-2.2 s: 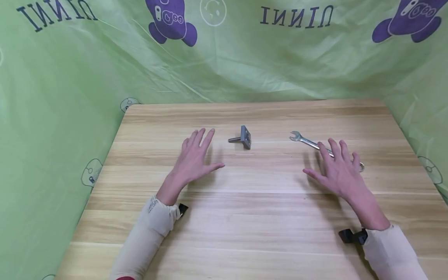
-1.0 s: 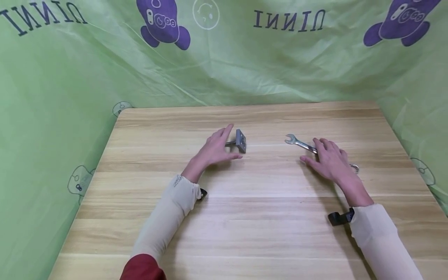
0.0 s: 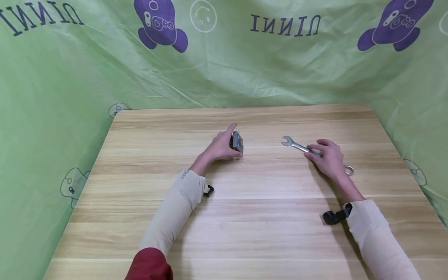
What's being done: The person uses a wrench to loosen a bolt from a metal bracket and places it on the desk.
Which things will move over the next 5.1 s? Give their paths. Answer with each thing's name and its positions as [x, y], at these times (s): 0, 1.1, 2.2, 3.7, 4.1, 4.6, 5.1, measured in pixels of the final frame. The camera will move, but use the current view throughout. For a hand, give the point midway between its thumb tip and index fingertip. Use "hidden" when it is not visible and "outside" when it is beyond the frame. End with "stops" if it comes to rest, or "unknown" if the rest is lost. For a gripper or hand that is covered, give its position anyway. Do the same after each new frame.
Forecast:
gray metal bracket with holes: [237, 142] [238, 143] [235, 142] [230, 142] [229, 142] [228, 143] [234, 148]
silver combination wrench: [317, 155] [317, 156] [313, 154] [276, 152] [272, 153] [265, 156] [272, 153]
silver hex bolt: [239, 142] [240, 143] [237, 141] [230, 140] [230, 140] [230, 141] [235, 146]
left hand: [240, 139] [242, 145] [239, 144] [235, 142] [235, 142] [234, 141] [240, 149]
right hand: [309, 151] [310, 151] [300, 146] [262, 149] [258, 151] [252, 152] [258, 153]

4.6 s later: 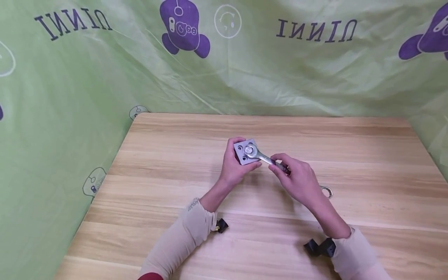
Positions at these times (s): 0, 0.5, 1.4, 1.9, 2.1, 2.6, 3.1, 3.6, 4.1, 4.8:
gray metal bracket with holes: [246, 152] [252, 158] [258, 190] [250, 154] [248, 153] [253, 157] [260, 174] [265, 203] [255, 161] [251, 157]
silver combination wrench: [287, 170] [295, 167] [300, 174] [303, 165] [298, 167] [295, 168] [302, 170] [299, 181] [310, 166] [292, 170]
silver hex bolt: [249, 150] [253, 156] [259, 188] [250, 153] [249, 152] [254, 156] [262, 172] [266, 202] [256, 158] [252, 156]
left hand: [253, 151] [259, 160] [258, 197] [255, 157] [254, 154] [258, 159] [266, 179] [265, 208] [260, 164] [257, 157]
right hand: [272, 164] [279, 166] [288, 181] [286, 162] [281, 163] [278, 165] [286, 173] [287, 191] [292, 164] [275, 166]

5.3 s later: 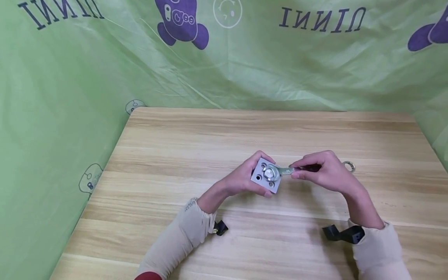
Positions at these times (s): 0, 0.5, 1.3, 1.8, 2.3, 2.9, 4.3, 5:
gray metal bracket with holes: [267, 175] [271, 210] [252, 175] [247, 159] [246, 157] stops
silver combination wrench: [310, 170] [307, 183] [327, 159] [341, 159] [343, 163] [344, 164] [341, 166] [341, 166]
silver hex bolt: [269, 173] [273, 209] [253, 174] [250, 157] stops
left hand: [273, 180] [272, 217] [255, 182] [253, 164] [251, 161] [251, 161] [249, 159] [252, 157]
right hand: [292, 174] [294, 197] [310, 155] [324, 151] [326, 155] [327, 154] [326, 157] [281, 152]

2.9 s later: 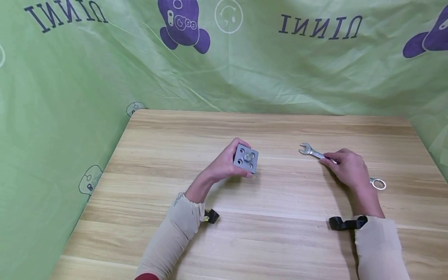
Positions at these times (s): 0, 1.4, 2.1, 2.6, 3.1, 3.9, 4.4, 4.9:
silver hex bolt: [249, 157] [247, 156] [250, 156] [255, 154] [257, 155] stops
left hand: [251, 163] [249, 162] [252, 159] [256, 157] [258, 157] [260, 161] stops
right hand: [325, 157] [324, 160] [280, 155] [253, 156] [254, 157] [256, 161] [253, 158] [255, 162]

